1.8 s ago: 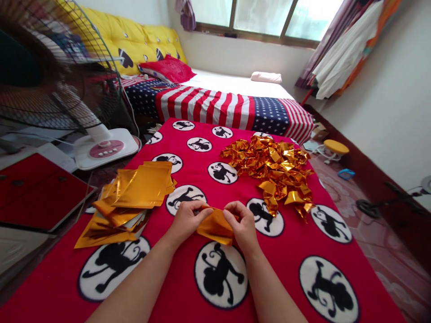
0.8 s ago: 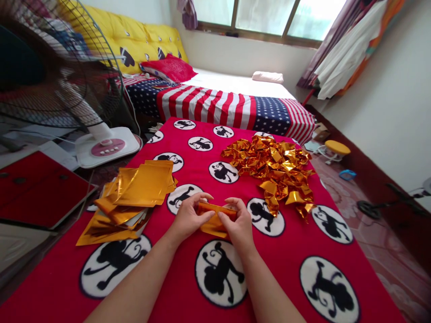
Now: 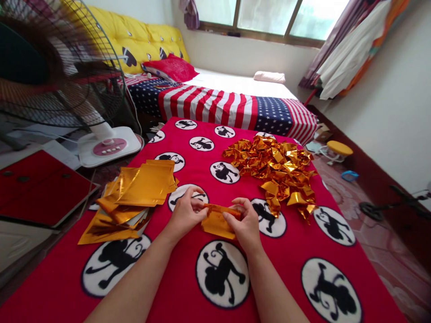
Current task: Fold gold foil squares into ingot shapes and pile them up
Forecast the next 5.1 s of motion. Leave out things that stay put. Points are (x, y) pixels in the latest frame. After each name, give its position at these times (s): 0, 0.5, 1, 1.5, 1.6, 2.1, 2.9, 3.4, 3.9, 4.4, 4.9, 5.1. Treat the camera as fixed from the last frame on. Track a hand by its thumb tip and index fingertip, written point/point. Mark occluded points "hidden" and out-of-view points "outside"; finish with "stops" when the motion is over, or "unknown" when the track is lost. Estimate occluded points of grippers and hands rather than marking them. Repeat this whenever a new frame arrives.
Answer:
gold foil sheet with white backing: (218, 221) (216, 220) (217, 211) (220, 198) (221, 196) (218, 197) (221, 204) (215, 205) (219, 210) (220, 211) (220, 211) (218, 207)
left hand: (209, 210)/(203, 196) (207, 210)/(202, 197) (203, 203)/(201, 195) (205, 198)/(206, 198) (205, 198)/(207, 199) (207, 200)/(204, 196) (206, 201)/(208, 186) (204, 196)/(202, 191) (212, 205)/(211, 206) (207, 199)/(202, 189) (206, 203)/(212, 203) (204, 201)/(210, 199)
right hand: (225, 212)/(233, 204) (228, 214)/(232, 206) (236, 208)/(237, 200) (240, 207)/(238, 207) (238, 209)/(235, 209) (237, 212)/(232, 215) (235, 204)/(238, 201) (226, 211)/(233, 207) (233, 206)/(236, 200) (237, 203)/(243, 204) (239, 207)/(234, 206) (239, 209)/(229, 202)

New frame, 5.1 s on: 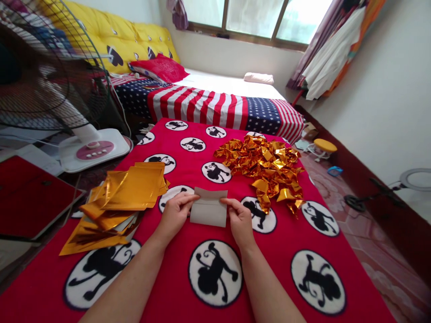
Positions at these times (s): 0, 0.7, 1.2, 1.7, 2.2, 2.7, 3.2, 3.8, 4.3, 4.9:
left hand: (196, 201)/(202, 200) (185, 210)/(201, 201) (197, 215)/(208, 204) (196, 205)/(200, 206) (194, 204)/(196, 206) (193, 204)/(194, 209) (193, 204)/(195, 208) (192, 203)/(192, 210) stops
right hand: (230, 208)/(221, 201) (227, 213)/(215, 207) (219, 214)/(214, 208) (220, 208)/(218, 212) (221, 207)/(222, 213) stops

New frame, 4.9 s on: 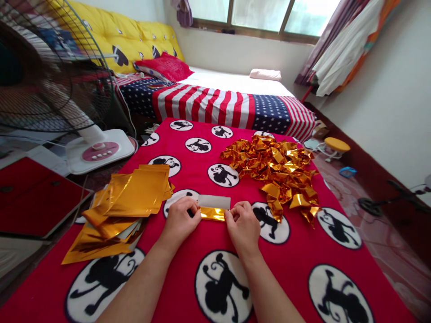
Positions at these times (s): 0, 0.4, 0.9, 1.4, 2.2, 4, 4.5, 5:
left hand: (197, 210)/(196, 217) (196, 209)/(196, 216) (197, 209)/(198, 211) (207, 212)/(205, 211) (199, 208)/(203, 210) (255, 240)/(250, 202) (238, 235)/(232, 198) (217, 227)/(214, 199)
right hand: (229, 210)/(231, 218) (230, 210)/(230, 218) (230, 211)/(231, 218) (230, 211)/(229, 213) (191, 209)/(201, 186) unknown

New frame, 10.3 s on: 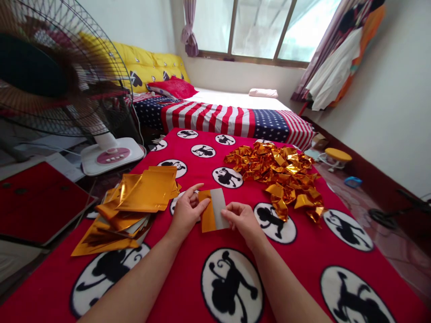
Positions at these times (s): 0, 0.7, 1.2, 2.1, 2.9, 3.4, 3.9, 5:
gold foil sheet with white backing: (213, 210) (212, 196) (213, 202) (213, 206) stops
left hand: (210, 199)/(203, 184) (212, 201)/(210, 192) (210, 210)/(213, 199) (216, 222)/(218, 224) (216, 215)/(214, 219) (215, 215)/(212, 220) (214, 213)/(212, 220) (213, 214)/(211, 215)
right hand: (222, 210)/(226, 216) (235, 210)/(231, 198) (228, 211)/(222, 212) (227, 218)/(223, 219) (229, 218)/(224, 219) (229, 217)/(224, 219) (226, 219)/(223, 221) (225, 219)/(220, 216)

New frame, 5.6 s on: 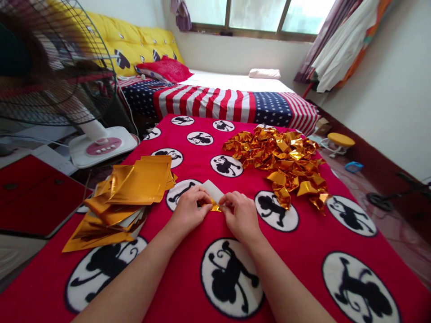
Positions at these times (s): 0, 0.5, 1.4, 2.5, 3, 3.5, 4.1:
right hand: (224, 207)/(220, 206) (219, 209)/(215, 209) (227, 199)/(225, 190) (235, 204)/(222, 196) (232, 206)/(218, 207) (221, 209)/(217, 214) (222, 205)/(220, 202)

